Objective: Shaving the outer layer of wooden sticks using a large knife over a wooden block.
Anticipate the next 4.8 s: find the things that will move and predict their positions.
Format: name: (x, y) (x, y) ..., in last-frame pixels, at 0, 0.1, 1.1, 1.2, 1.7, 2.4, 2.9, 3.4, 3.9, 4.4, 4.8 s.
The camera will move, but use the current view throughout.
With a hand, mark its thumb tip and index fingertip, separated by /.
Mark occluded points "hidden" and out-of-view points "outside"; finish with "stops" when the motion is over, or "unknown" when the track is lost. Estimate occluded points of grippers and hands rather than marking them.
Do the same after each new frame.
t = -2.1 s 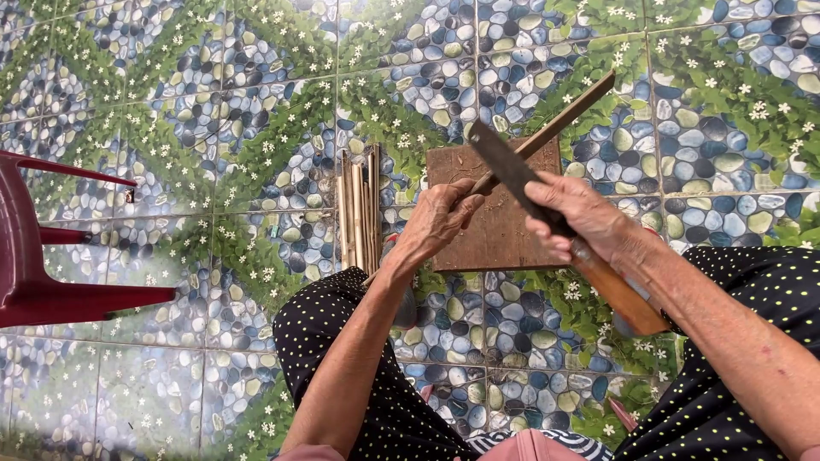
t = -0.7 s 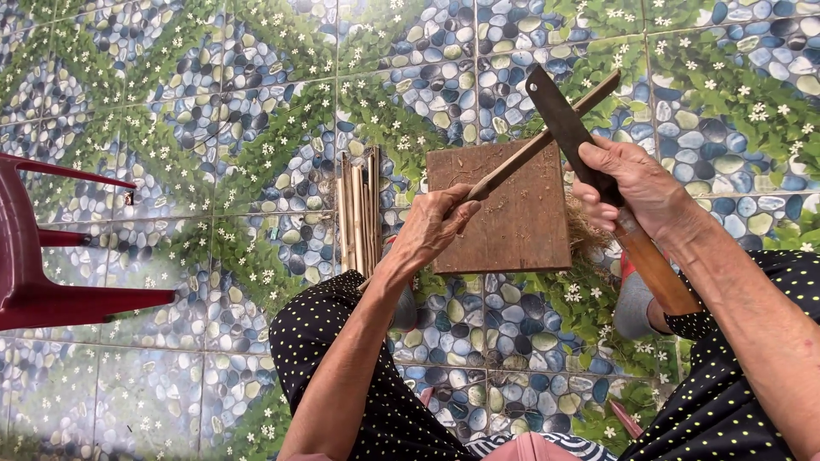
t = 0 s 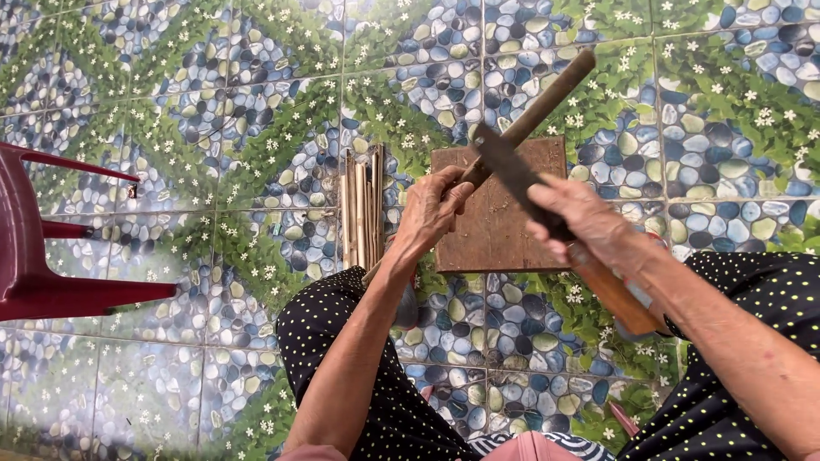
large knife with wooden handle: (559, 229) (548, 239) (580, 207) (617, 176) (614, 186) (620, 174) (632, 171) (559, 232) (557, 235) (567, 221) (648, 155)
split bamboo stick: (479, 169) (486, 169) (492, 174) (491, 177) (498, 177) (499, 177) (501, 180) (489, 170) (502, 163) stops
left hand: (469, 185)/(473, 184) (479, 185)/(482, 182) (478, 188)/(481, 184) (474, 192)/(474, 203) (476, 194)/(483, 200) (468, 192)/(488, 186) (472, 193)/(492, 188) (483, 194)/(484, 186) (490, 188)/(490, 175) (486, 188)/(490, 171) (471, 196)/(478, 180)
right hand: (532, 188)/(514, 199) (517, 201)/(502, 213) (561, 165)/(541, 182) (605, 138)/(593, 162) (596, 153)/(580, 158) (610, 134)/(594, 148) (621, 127)/(607, 146) (530, 193)/(515, 204) (527, 194)/(510, 203) (539, 181)/(521, 191) (639, 107)/(630, 123)

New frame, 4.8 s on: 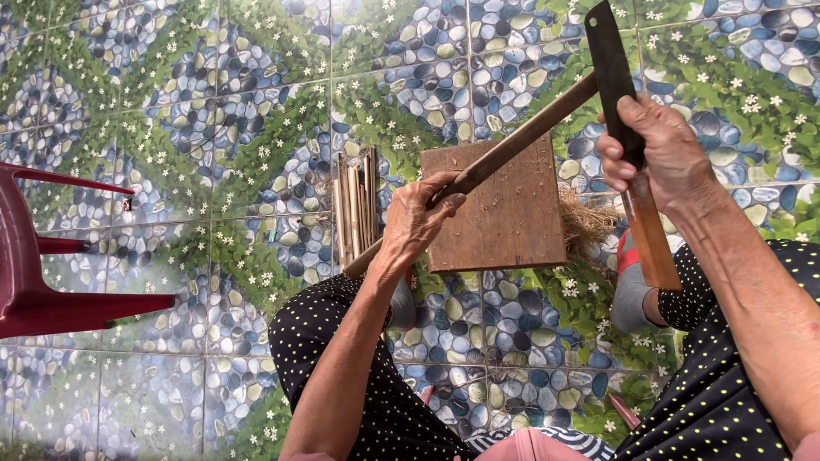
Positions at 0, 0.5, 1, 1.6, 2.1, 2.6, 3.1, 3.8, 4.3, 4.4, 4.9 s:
large knife with wooden handle: (630, 149) (544, 225) (586, 187) (655, 135) (568, 212) (645, 159) (554, 211) (623, 153) (598, 176) (574, 197) (557, 209)
split bamboo stick: (486, 165) (480, 161) (486, 157) (470, 165) (494, 160) (491, 166) (470, 161) (467, 158) (472, 163) (474, 159) (483, 154)
left hand: (459, 196)/(465, 180) (464, 186)/(471, 168) (462, 184)/(470, 163) (451, 185)/(457, 162) (489, 185)/(480, 153) (485, 194)/(476, 161) (467, 182)/(458, 170) (458, 169)/(457, 160) (466, 175)/(465, 166) (466, 169)/(468, 163) (476, 171)/(471, 170)
right hand: (618, 101)/(611, 118) (516, 185)/(501, 200) (561, 151)/(540, 160) (657, 84)/(633, 96) (542, 173)/(528, 148) (631, 112)/(614, 93) (526, 171)/(510, 155) (602, 111)/(599, 106) (574, 127)/(557, 131) (546, 151)/(525, 157) (523, 167)/(514, 177)

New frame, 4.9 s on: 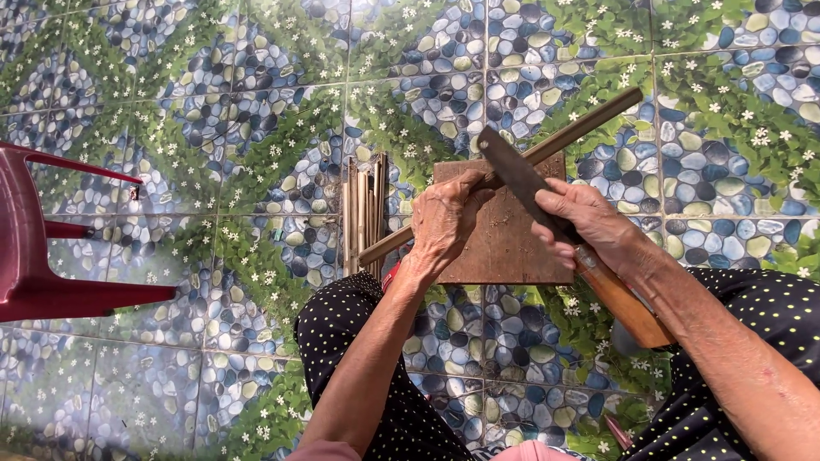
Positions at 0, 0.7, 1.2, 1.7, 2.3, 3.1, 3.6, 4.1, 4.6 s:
large knife with wooden handle: (568, 236) (602, 198) (553, 247) (568, 234) (592, 219) (602, 215) (598, 213) (578, 226) (617, 200)
split bamboo stick: (497, 177) (496, 176) (499, 177) (508, 183) (499, 192) (495, 197) (496, 190) (476, 184) (486, 178)
left hand: (489, 192)/(484, 191) (465, 206)/(485, 168) (486, 181)/(492, 172) (486, 187)/(493, 179) (505, 209)/(497, 187) (499, 215)/(494, 195) (497, 209)/(493, 188) (473, 203)/(472, 181) (476, 197)/(476, 180)
right hand: (537, 193)/(526, 201) (584, 156)/(568, 135) (526, 205)/(511, 204) (538, 193)/(521, 200) (565, 166)/(550, 178) (578, 164)/(554, 166) (572, 167)/(554, 177) (555, 182)/(541, 171) (594, 155)/(579, 146)

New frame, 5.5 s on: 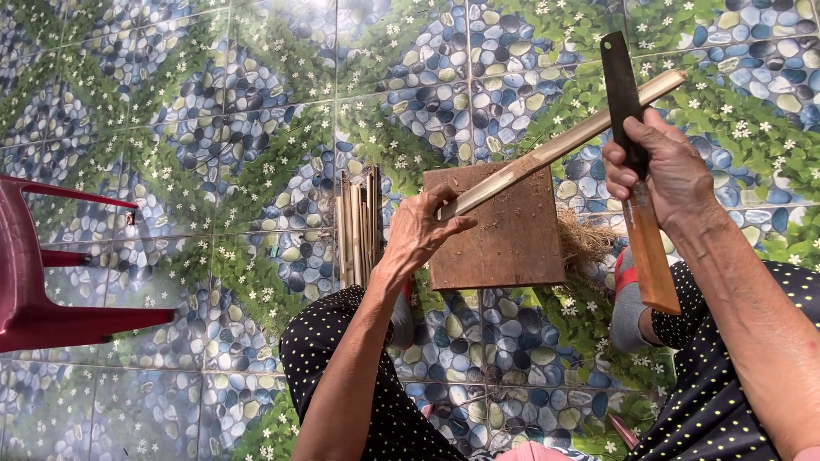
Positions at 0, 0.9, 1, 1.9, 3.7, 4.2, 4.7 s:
large knife with wooden handle: (637, 169) (592, 203) (607, 194) (557, 243) (679, 170) (663, 154) (650, 152)
split bamboo stick: (533, 161) (521, 146) (526, 152) (509, 157) (646, 114) (620, 112) (611, 108)
left hand: (474, 220)/(457, 205) (465, 206)/(455, 203) (468, 207)/(456, 204) (458, 189)/(467, 201) unknown
right hand: (623, 124)/(636, 106) (570, 158)/(557, 169) (588, 148)/(577, 159) (521, 207)/(515, 225) (662, 115)/(678, 124) (653, 99)/(658, 122) (639, 96)/(639, 121)

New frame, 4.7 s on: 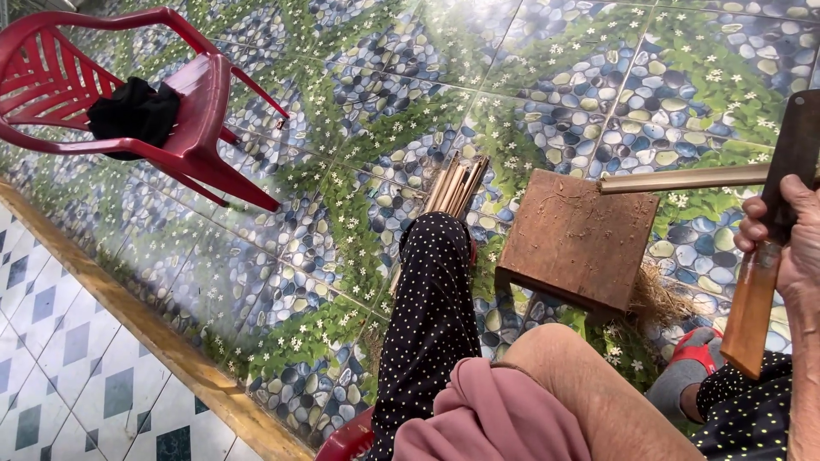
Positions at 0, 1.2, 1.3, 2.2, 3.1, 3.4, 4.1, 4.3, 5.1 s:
large knife with wooden handle: (773, 230) (724, 233) (714, 239) (683, 236) (700, 257) (660, 267) (629, 268) (629, 268) (618, 261)
split bamboo stick: (750, 175) (766, 173) (767, 173) (713, 171) (586, 197) (568, 199) (568, 185) stops
right hand: (785, 174)/(774, 198) (723, 183)/(725, 187) (713, 187)/(716, 191) (681, 187)/(674, 189) (700, 205)/(702, 192) (643, 229)/(636, 226) (620, 238)/(628, 246) (627, 235)/(630, 245) (615, 228)/(614, 239)

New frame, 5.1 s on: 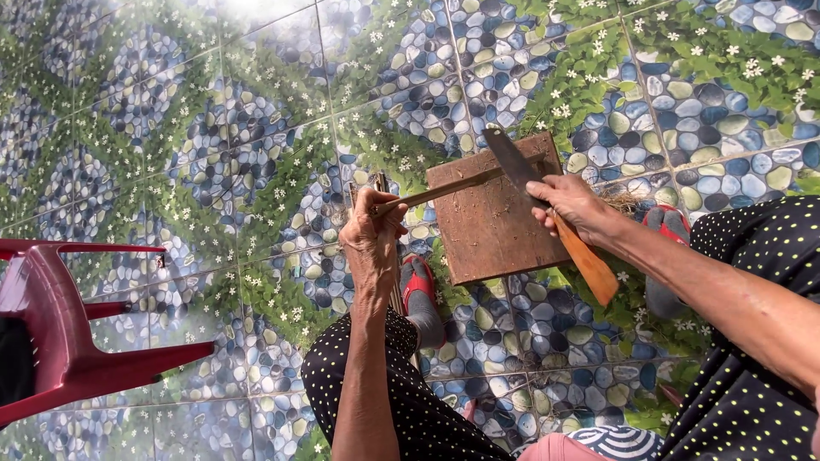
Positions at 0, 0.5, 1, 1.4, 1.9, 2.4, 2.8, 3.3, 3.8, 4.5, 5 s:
large knife with wooden handle: (548, 210) (517, 189) (556, 176) (519, 196) (569, 209) (521, 234) (530, 229) (550, 215) (532, 227) (528, 236) (542, 219)
split bamboo stick: (456, 186) (476, 183) (476, 184) (461, 183) (452, 184) (451, 184) (453, 190) stops
left hand: (404, 202)/(397, 202) (444, 197)/(433, 196) (441, 197)/(429, 197) (422, 192)/(416, 188) (394, 188)/(386, 192) (397, 190)/(388, 194) (404, 198)/(398, 190) (420, 204)/(417, 197) (422, 203)/(420, 200) (420, 200)/(419, 198) (423, 201)/(426, 198)
right hand: (527, 183)/(532, 191) (546, 207)/(525, 183) (562, 203)/(549, 193) (525, 211)/(517, 193) (560, 183)/(557, 194) (503, 205)/(508, 227) (508, 200)/(515, 217) (533, 187)/(537, 203) (509, 200)/(518, 222) (505, 205)/(515, 233) (524, 192)/(530, 215)

